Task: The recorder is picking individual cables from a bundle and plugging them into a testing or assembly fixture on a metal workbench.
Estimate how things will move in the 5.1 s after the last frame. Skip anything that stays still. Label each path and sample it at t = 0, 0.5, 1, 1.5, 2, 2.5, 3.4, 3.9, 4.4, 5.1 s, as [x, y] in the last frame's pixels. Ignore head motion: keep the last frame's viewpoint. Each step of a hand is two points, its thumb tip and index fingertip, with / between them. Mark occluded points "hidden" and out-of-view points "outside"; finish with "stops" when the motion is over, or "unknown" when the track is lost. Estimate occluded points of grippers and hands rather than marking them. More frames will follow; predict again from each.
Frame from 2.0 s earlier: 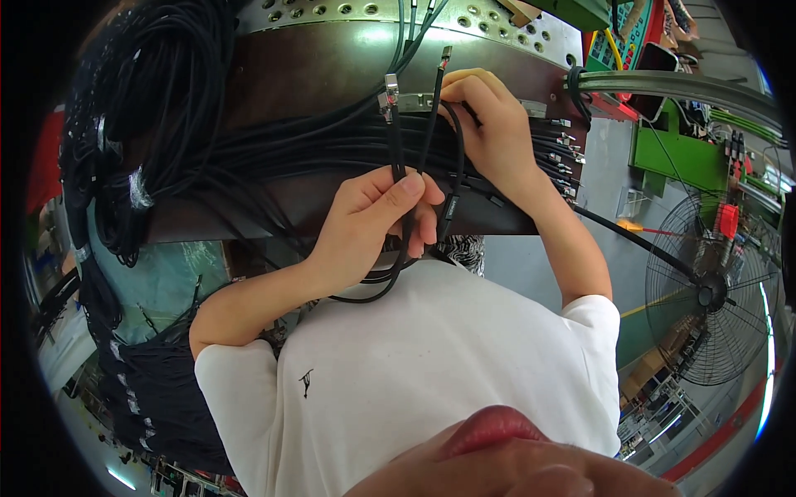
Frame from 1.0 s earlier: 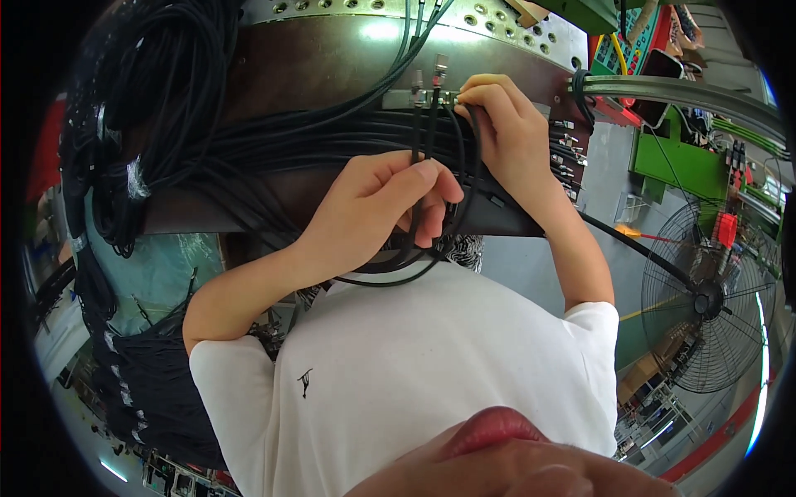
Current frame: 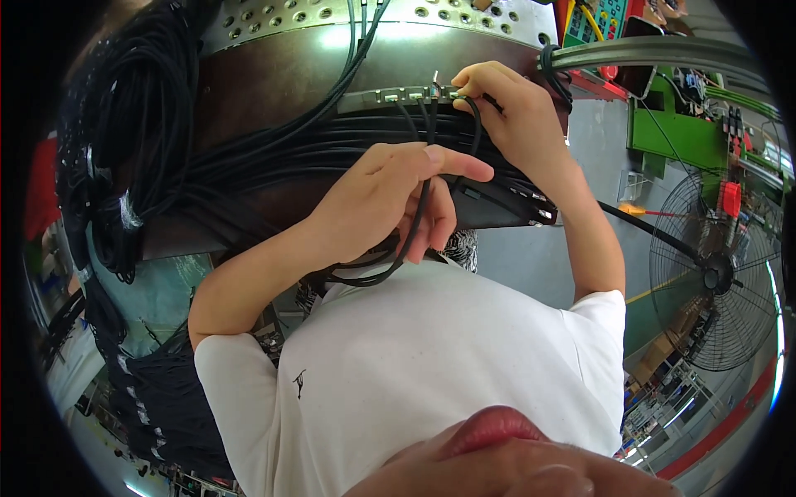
slotted metal fixture bar: [417, 94] [424, 94] [437, 95] [418, 97] [439, 101] [439, 101] [411, 93] hidden hidden hidden
slotted metal fixture bar: hidden hidden hidden hidden hidden outside [378, 15] stops
small bunch of black cables: [429, 199] [435, 194] [445, 194] [445, 191] [445, 191] [445, 191] [412, 173] [354, 42] [379, 57] [372, 60]
small bunch of black cables: [353, 62] [353, 62] [353, 62] [378, 31] [393, 28] [381, 52] hidden hidden hidden hidden
left hand: [435, 148]/[475, 181] [445, 143]/[484, 174] [372, 86]/[407, 112] outside outside outside/[435, 6] [402, 132]/[411, 146] outside outside outside
right hand: [472, 96]/[469, 86] [470, 100]/[474, 92] [499, 98]/[493, 90] [495, 105]/[484, 91] outside outside [433, 97]/[425, 79] outside outside outside

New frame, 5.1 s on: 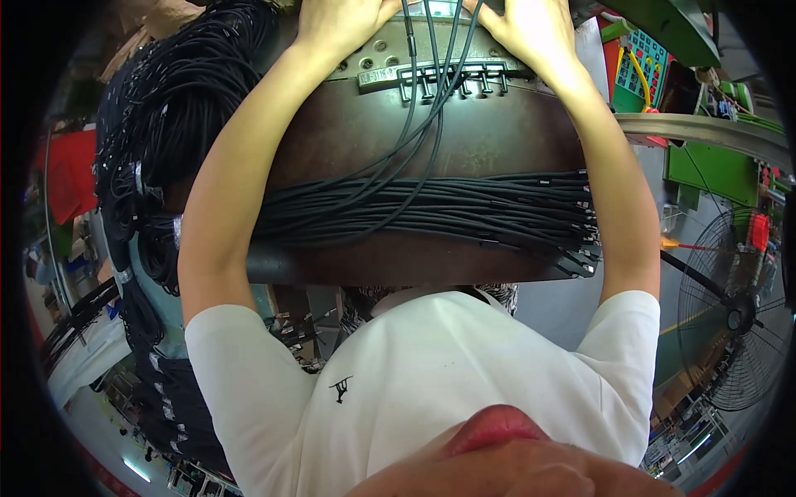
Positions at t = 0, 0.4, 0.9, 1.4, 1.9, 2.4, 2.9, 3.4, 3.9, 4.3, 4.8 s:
slotted metal fixture bar: [444, 72] [444, 72] [444, 72] [444, 72] [444, 72] [466, 93] [507, 143] [507, 143] [507, 143] [493, 137] [471, 175]
small bunch of black cables: [433, 106] [390, 110] stops
small bunch of black cables: hidden hidden hidden hidden hidden hidden hidden hidden [571, 252] [501, 234] [451, 232]
black plastic molding runner: [454, 81] [454, 81] [454, 81] [454, 81] [454, 81] [461, 82] [503, 162] [523, 158] [668, 193] hidden hidden
left hand: outside [347, 323]/[353, 307] [315, 267]/[310, 258] [312, 254]/[310, 244] [509, 292]/[532, 248] [416, 105]/[402, 86] [382, 194]/[391, 158] [378, 181]/[369, 165] [581, 276]/[568, 251] [518, 233]/[531, 241] [451, 205]/[478, 221]
right hand: [474, 0]/outside [649, 248]/[661, 234] [537, 255]/[546, 237] [541, 243]/[546, 228] [494, 117]/[498, 71] [490, 73]/[499, 59] [557, 189]/[582, 164] [573, 152]/[583, 132] [662, 219]/[672, 209] [504, 146]/[512, 106] [487, 157]/[498, 144]

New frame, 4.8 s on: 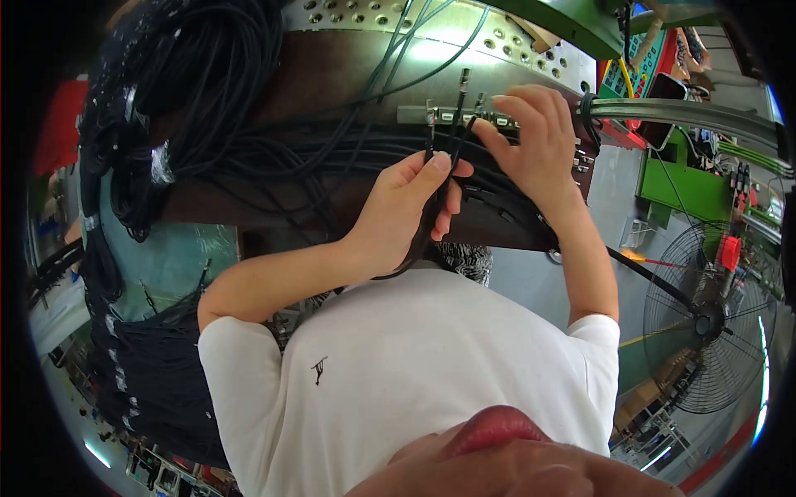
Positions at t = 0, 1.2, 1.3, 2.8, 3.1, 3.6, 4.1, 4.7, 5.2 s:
slotted metal fixture bar: hidden hidden hidden hidden [466, 119] hidden hidden [416, 43] [445, 54]
small bunch of black cables: [392, 65] [392, 65] [392, 65] [392, 65] [392, 65] [419, 55] [427, 45] [202, 123] [145, 90]
small bunch of black cables: [440, 180] [451, 189] [442, 187] [496, 199] [482, 204] stops
black plastic molding runner: hidden hidden hidden hidden hidden hidden hidden [426, 48] [442, 62]
left hand: [443, 153]/[466, 175] [451, 152]/[476, 177] [444, 146]/[470, 163] [478, 160]/[481, 167] outside outside/[477, 3] outside/[479, 6] [225, 42]/[213, 79] [84, 82]/[103, 84]
right hand: [481, 116]/[495, 100] [484, 102]/[493, 85] [485, 103]/[494, 88] [533, 136]/[531, 127] [525, 142]/[527, 133] [541, 54]/[528, 47] outside [465, 50]/[456, 49] [475, 73]/[472, 50]

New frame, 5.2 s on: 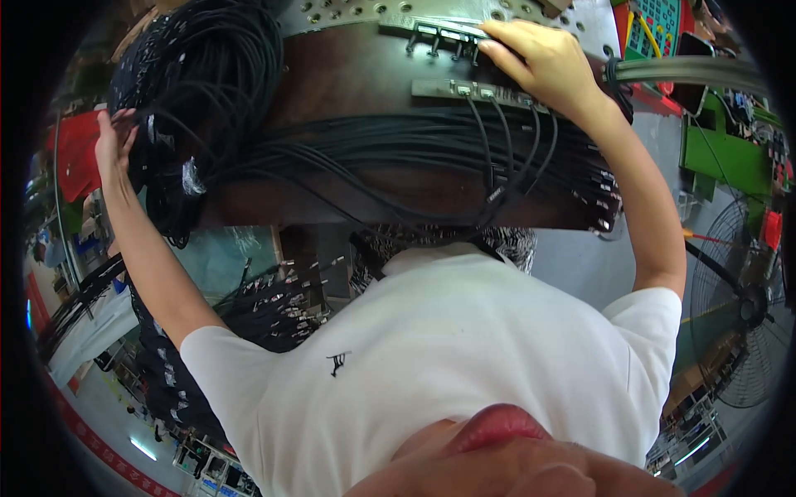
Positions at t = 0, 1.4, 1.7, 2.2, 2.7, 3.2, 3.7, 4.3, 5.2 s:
small bunch of black cables: [500, 189] [447, 39] [433, 45] [454, 54] [444, 57] [442, 56] [438, 38] stops
black plastic molding runner: [448, 42] [480, 19] stops
left hand: [102, 116]/[124, 114] outside outside outside outside outside [332, 255]/[359, 237] [324, 226]/[323, 213] [331, 218]/[322, 199]
right hand: [483, 49]/[476, 26] outside outside outside outside outside [689, 203]/[691, 184] [563, 216]/[570, 201] [649, 38]/[656, 28]

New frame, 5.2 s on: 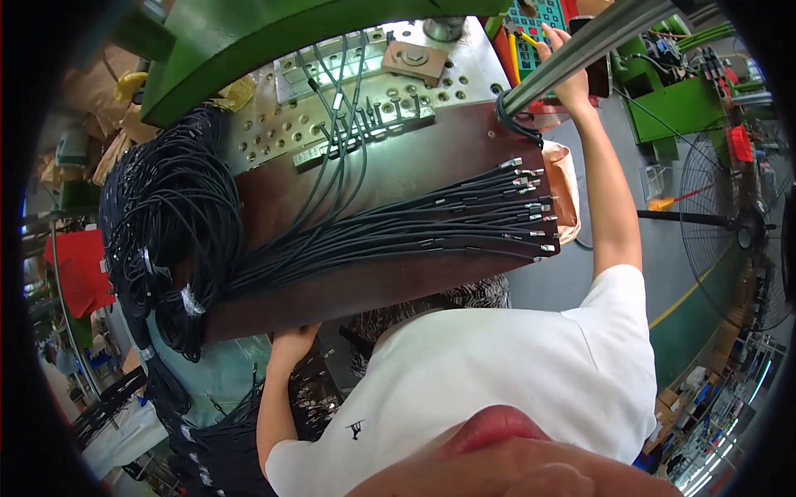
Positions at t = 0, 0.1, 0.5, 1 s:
right hand: [542, 47]/[545, 32] [528, 48]/[528, 30] [585, 165]/[588, 147] [520, 252]/[521, 234]

